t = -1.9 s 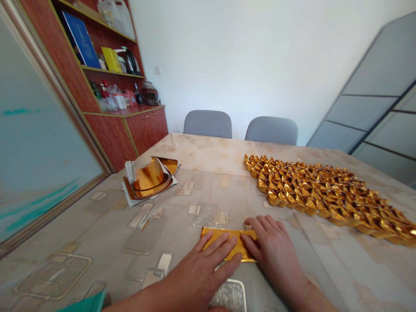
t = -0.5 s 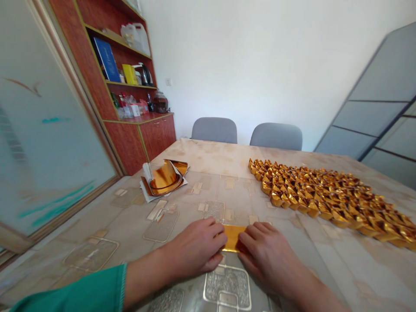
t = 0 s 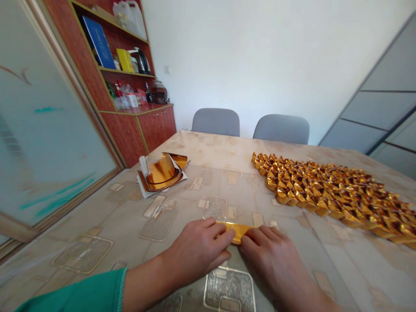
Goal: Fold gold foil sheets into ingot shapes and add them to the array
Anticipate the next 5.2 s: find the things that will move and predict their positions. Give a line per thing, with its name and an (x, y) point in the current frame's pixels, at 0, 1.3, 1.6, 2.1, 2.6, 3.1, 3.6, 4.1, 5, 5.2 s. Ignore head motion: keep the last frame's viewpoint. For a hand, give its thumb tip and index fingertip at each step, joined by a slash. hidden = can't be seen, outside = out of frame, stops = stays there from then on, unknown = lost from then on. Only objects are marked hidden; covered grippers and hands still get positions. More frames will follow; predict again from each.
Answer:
gold foil sheet: (238, 233) (239, 240) (237, 239) (234, 241) (237, 236) (244, 235) (245, 232) (245, 231) (240, 233) (241, 234)
left hand: (230, 246)/(229, 241) (220, 243)/(227, 241) (221, 243)/(225, 244) (220, 245)/(219, 249) (220, 245)/(222, 249) (218, 251)/(218, 251) (216, 242)/(213, 245) (217, 241)/(213, 241) (228, 262)/(234, 257) (224, 267)/(236, 258)
right hand: (248, 246)/(245, 250) (287, 228)/(282, 233) (255, 258)/(247, 245) (249, 266)/(248, 259) (260, 240)/(257, 251) (233, 257)/(235, 266) (233, 242)/(237, 254) (233, 240)/(237, 252) (237, 239)/(237, 245) (237, 243)/(239, 247)

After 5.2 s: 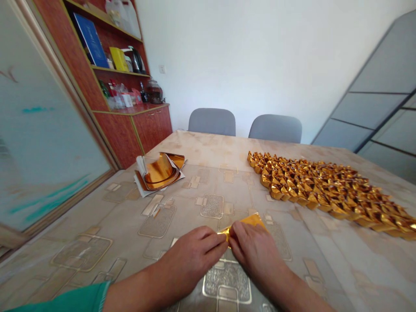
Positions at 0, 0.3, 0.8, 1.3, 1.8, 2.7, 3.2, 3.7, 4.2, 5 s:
gold foil sheet: (237, 228) (234, 230) (232, 230) (227, 222) (237, 238) (217, 251) (225, 227) (221, 225) (219, 225) (222, 224)
left hand: (221, 258)/(233, 250) (224, 256)/(229, 250) (229, 238)/(222, 243) (220, 220)/(216, 224) (226, 230)/(227, 225) (216, 213)/(219, 222) (216, 236)/(219, 238) (207, 247)/(203, 251) (204, 241)/(204, 245) (198, 256)/(214, 248)
right hand: (233, 237)/(235, 241) (235, 242)/(235, 243) (234, 237)/(236, 246) (239, 227)/(240, 238) (240, 223)/(238, 236) (238, 267)/(226, 277) (231, 245)/(227, 248) (227, 234)/(230, 244) (226, 230)/(226, 236) (228, 234)/(233, 233)

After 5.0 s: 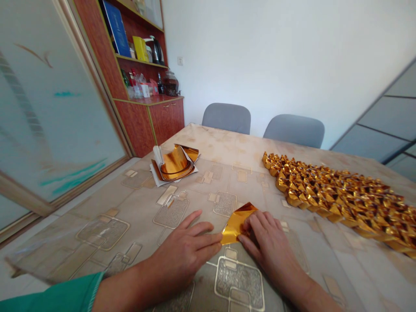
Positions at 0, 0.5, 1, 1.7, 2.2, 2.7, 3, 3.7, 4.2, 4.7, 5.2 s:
gold foil sheet: (236, 224) (242, 220) (238, 227) (241, 224) (240, 227) (238, 231) (247, 236) (241, 241) stops
left hand: (211, 253)/(228, 248) (236, 239)/(228, 241) (233, 234)/(234, 230) (231, 236)/(234, 227) (231, 237)/(233, 229) (233, 237)/(238, 219) (235, 232)/(231, 239) (233, 264)/(236, 261) (231, 259)/(227, 262) (234, 268)/(240, 257) (232, 273)/(232, 261)
right hand: (241, 235)/(246, 235) (245, 229)/(246, 195) (241, 236)/(237, 221) (241, 255)/(233, 241) (253, 224)/(244, 225) (252, 219)/(248, 223) (267, 239)/(264, 250) (253, 248)/(246, 252) (243, 233)/(243, 235) stops

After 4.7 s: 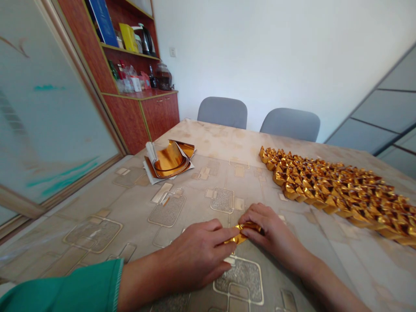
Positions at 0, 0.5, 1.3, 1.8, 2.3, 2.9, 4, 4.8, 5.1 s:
gold foil sheet: (240, 234) (239, 234) (240, 236) (237, 236) (236, 237) (241, 235) (239, 234) (235, 215) (242, 220)
left hand: (232, 263)/(239, 252) (231, 269)/(230, 256) (229, 267)/(231, 255) (236, 259)/(231, 256) (236, 236)/(232, 232) (232, 266)/(241, 257) (236, 238)/(232, 231) (243, 211)/(233, 211) (250, 218)/(236, 216)
right hand: (241, 229)/(242, 232) (242, 229)/(243, 229) (242, 220)/(243, 226) (242, 223)/(243, 228) (241, 225)/(237, 226) (240, 238)/(243, 233) (246, 230)/(249, 232) (274, 196)/(260, 201) (256, 211)/(260, 221)

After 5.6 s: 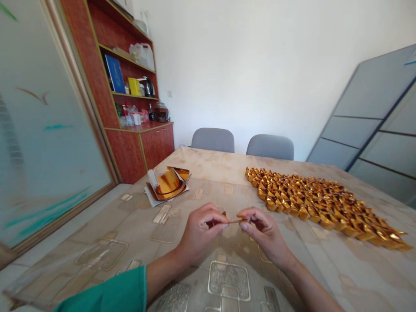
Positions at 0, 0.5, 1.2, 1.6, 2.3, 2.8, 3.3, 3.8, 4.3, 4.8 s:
gold foil sheet: (231, 221) (240, 230) (230, 223) (229, 227) (225, 224) (223, 221) (223, 217) stops
left hand: (228, 223)/(227, 226) (231, 222)/(225, 222) (222, 212)/(220, 209) (226, 221)/(224, 219) (224, 214)/(222, 213) (224, 214)/(222, 211) (227, 218)/(225, 215) (228, 218)/(225, 214) (230, 222)/(228, 218) (230, 221)/(228, 218)
right hand: (238, 225)/(237, 222) (239, 228)/(237, 228) (234, 246)/(229, 213) (239, 233)/(230, 229) (231, 239)/(226, 236) (233, 241)/(230, 239) (230, 228)/(232, 236) (232, 223)/(235, 233) (228, 228)/(232, 234) (228, 226)/(234, 233)

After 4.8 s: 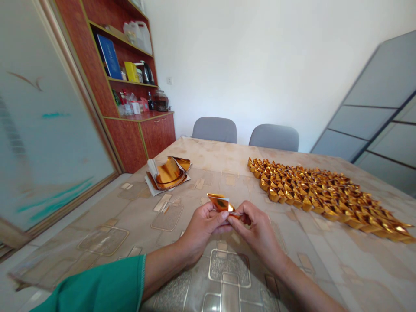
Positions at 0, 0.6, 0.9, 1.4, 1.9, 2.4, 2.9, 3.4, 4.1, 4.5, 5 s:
gold foil sheet: (225, 207) (225, 209) (225, 209) (226, 208) (223, 204) (222, 205) (225, 208) (230, 203) (229, 209) (228, 220) (226, 217)
left hand: (231, 212)/(229, 208) (231, 212)/(229, 208) (231, 212)/(228, 209) (228, 209)/(227, 207) (225, 206)/(223, 204) (227, 207)/(227, 207) (229, 210)/(229, 206) (227, 208)/(226, 206) (226, 210)/(226, 214) (230, 212)/(226, 215) (225, 211)/(220, 206)
right hand: (229, 216)/(235, 223) (230, 218)/(234, 223) (229, 220)/(234, 224) (227, 218)/(237, 230) (233, 213)/(236, 227) (232, 215)/(236, 227) (228, 218)/(236, 229) (233, 212)/(236, 219) (238, 210)/(239, 208) (241, 206)/(239, 210) (234, 223)/(226, 225)

